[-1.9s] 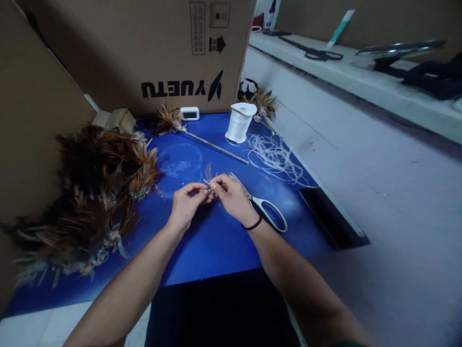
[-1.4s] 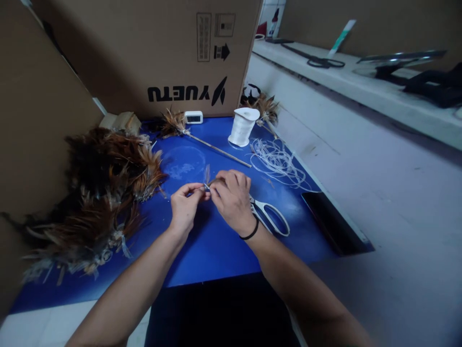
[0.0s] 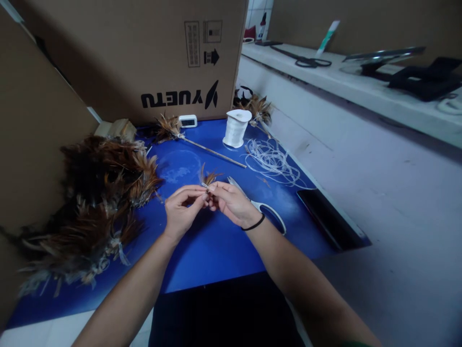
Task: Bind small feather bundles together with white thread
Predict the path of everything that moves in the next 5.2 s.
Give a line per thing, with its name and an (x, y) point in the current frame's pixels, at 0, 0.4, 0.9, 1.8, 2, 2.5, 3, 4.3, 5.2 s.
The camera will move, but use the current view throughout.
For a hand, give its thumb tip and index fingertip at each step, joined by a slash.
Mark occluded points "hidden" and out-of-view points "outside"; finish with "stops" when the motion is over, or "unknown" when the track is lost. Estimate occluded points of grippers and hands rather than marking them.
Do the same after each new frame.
small brown feather bundle: (206, 182) (207, 186) (208, 194) (206, 193) (205, 194) (207, 192) stops
left hand: (205, 196)/(206, 193) (208, 195)/(206, 196) (212, 202)/(209, 203) (212, 204)/(210, 204) (210, 204)/(211, 205) (211, 204)/(208, 205) (209, 202)/(205, 203) stops
right hand: (209, 188)/(210, 193) (208, 190)/(210, 195) (211, 201)/(212, 198) (214, 202)/(210, 196) (213, 201)/(209, 195) (214, 201)/(208, 205) (212, 202)/(212, 206) (213, 201)/(211, 196) (216, 197)/(215, 191)

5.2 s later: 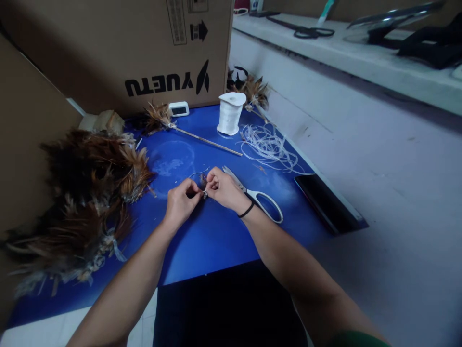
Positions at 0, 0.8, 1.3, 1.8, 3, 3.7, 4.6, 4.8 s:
small brown feather bundle: (202, 187) (200, 191) (205, 192) (204, 177) (201, 171) (199, 174) (190, 169) (190, 169)
left hand: (200, 193)/(198, 193) (198, 193)/(199, 190) (209, 195)/(210, 191) (199, 187)/(201, 183) (202, 189)/(203, 189) (203, 190)/(204, 189) (197, 182)/(200, 189) (196, 182)/(199, 190)
right hand: (211, 188)/(209, 183) (218, 187)/(213, 184) (215, 189)/(212, 185) (208, 190)/(208, 190) (204, 179)/(204, 186) (204, 181)/(204, 189) (197, 189)/(194, 184) (197, 189)/(194, 185)

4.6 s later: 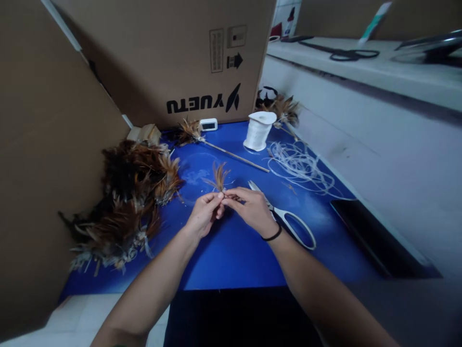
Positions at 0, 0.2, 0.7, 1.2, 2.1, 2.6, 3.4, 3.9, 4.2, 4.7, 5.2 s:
small brown feather bundle: (219, 180) (219, 180) (181, 187) (139, 223) hidden hidden hidden hidden hidden hidden hidden
small brown feather bundle: hidden hidden hidden hidden hidden hidden (167, 178) (167, 174) (146, 169) (181, 172) (220, 177)
left hand: (225, 193)/(226, 200) (224, 193)/(226, 201) (181, 206)/(181, 210) (143, 236)/(138, 234) (171, 192)/(167, 189) (170, 190)/(167, 191) (163, 185)/(159, 186) (165, 185)/(158, 184) (153, 177)/(145, 181) (194, 180)/(193, 178) (227, 183)/(226, 183)
right hand: (224, 200)/(222, 195) (224, 199)/(222, 196) (225, 201)/(221, 198) (222, 204)/(220, 205) (221, 207)/(219, 211) (223, 207)/(220, 210) (212, 210)/(205, 211) (172, 196)/(165, 192) (169, 199)/(163, 195) (208, 191)/(202, 190) (228, 193)/(230, 195)

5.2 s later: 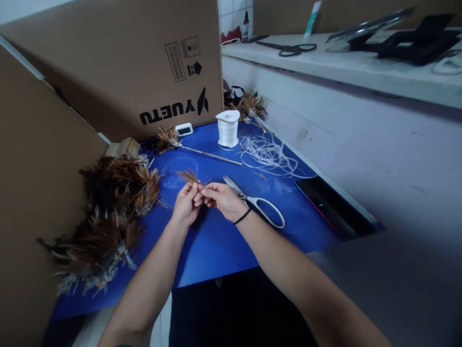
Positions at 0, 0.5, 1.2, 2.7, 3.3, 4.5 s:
small brown feather bundle: (191, 178) (193, 184) (202, 185) (210, 186) (210, 188) (215, 180)
left hand: (199, 183)/(199, 183) (201, 188)/(201, 190) (208, 191)/(206, 193) (210, 196)/(213, 204) stops
right hand: (200, 191)/(203, 193) (205, 186)/(208, 188) (200, 195)/(208, 189) (205, 188)/(211, 194) (206, 190)/(212, 195) (207, 183)/(207, 188)

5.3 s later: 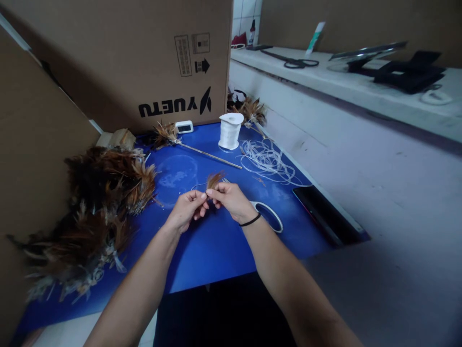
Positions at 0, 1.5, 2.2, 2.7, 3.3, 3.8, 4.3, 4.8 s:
left hand: (209, 193)/(206, 203) (208, 198)/(204, 204) (207, 193)/(207, 202) (207, 195)/(207, 201) (204, 193)/(205, 197) (207, 196)/(208, 201) (207, 199)/(211, 198) (192, 186)/(190, 186)
right hand: (204, 191)/(212, 195) (206, 193)/(210, 198) (207, 191)/(210, 193) (205, 190)/(210, 193) (201, 196)/(201, 189) (204, 189)/(205, 194) stops

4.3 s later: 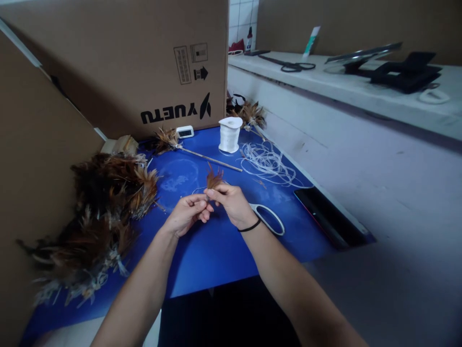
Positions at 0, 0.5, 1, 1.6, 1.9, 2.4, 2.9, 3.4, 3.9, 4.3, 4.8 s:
small brown feather bundle: (214, 180) (210, 185) (201, 198) (211, 186) (211, 187) (211, 188) (204, 185) (203, 181) (202, 183) (199, 180) (198, 179)
left hand: (208, 202)/(211, 201) (192, 190)/(191, 190) (182, 184)/(183, 186) (204, 196)/(207, 204) (209, 202)/(209, 209) (207, 201)/(207, 209) (202, 197)/(203, 204) (201, 194)/(202, 202) (203, 197)/(205, 203) (200, 193)/(203, 196) (201, 194)/(205, 198)
right hand: (207, 190)/(209, 197) (205, 194)/(209, 200) (204, 205)/(204, 209) (203, 196)/(209, 200) (203, 196)/(207, 200) (202, 198)/(206, 201) (203, 198)/(205, 194) (201, 192)/(203, 195) (204, 191)/(206, 198) (200, 201)/(201, 196) (203, 197)/(201, 199)

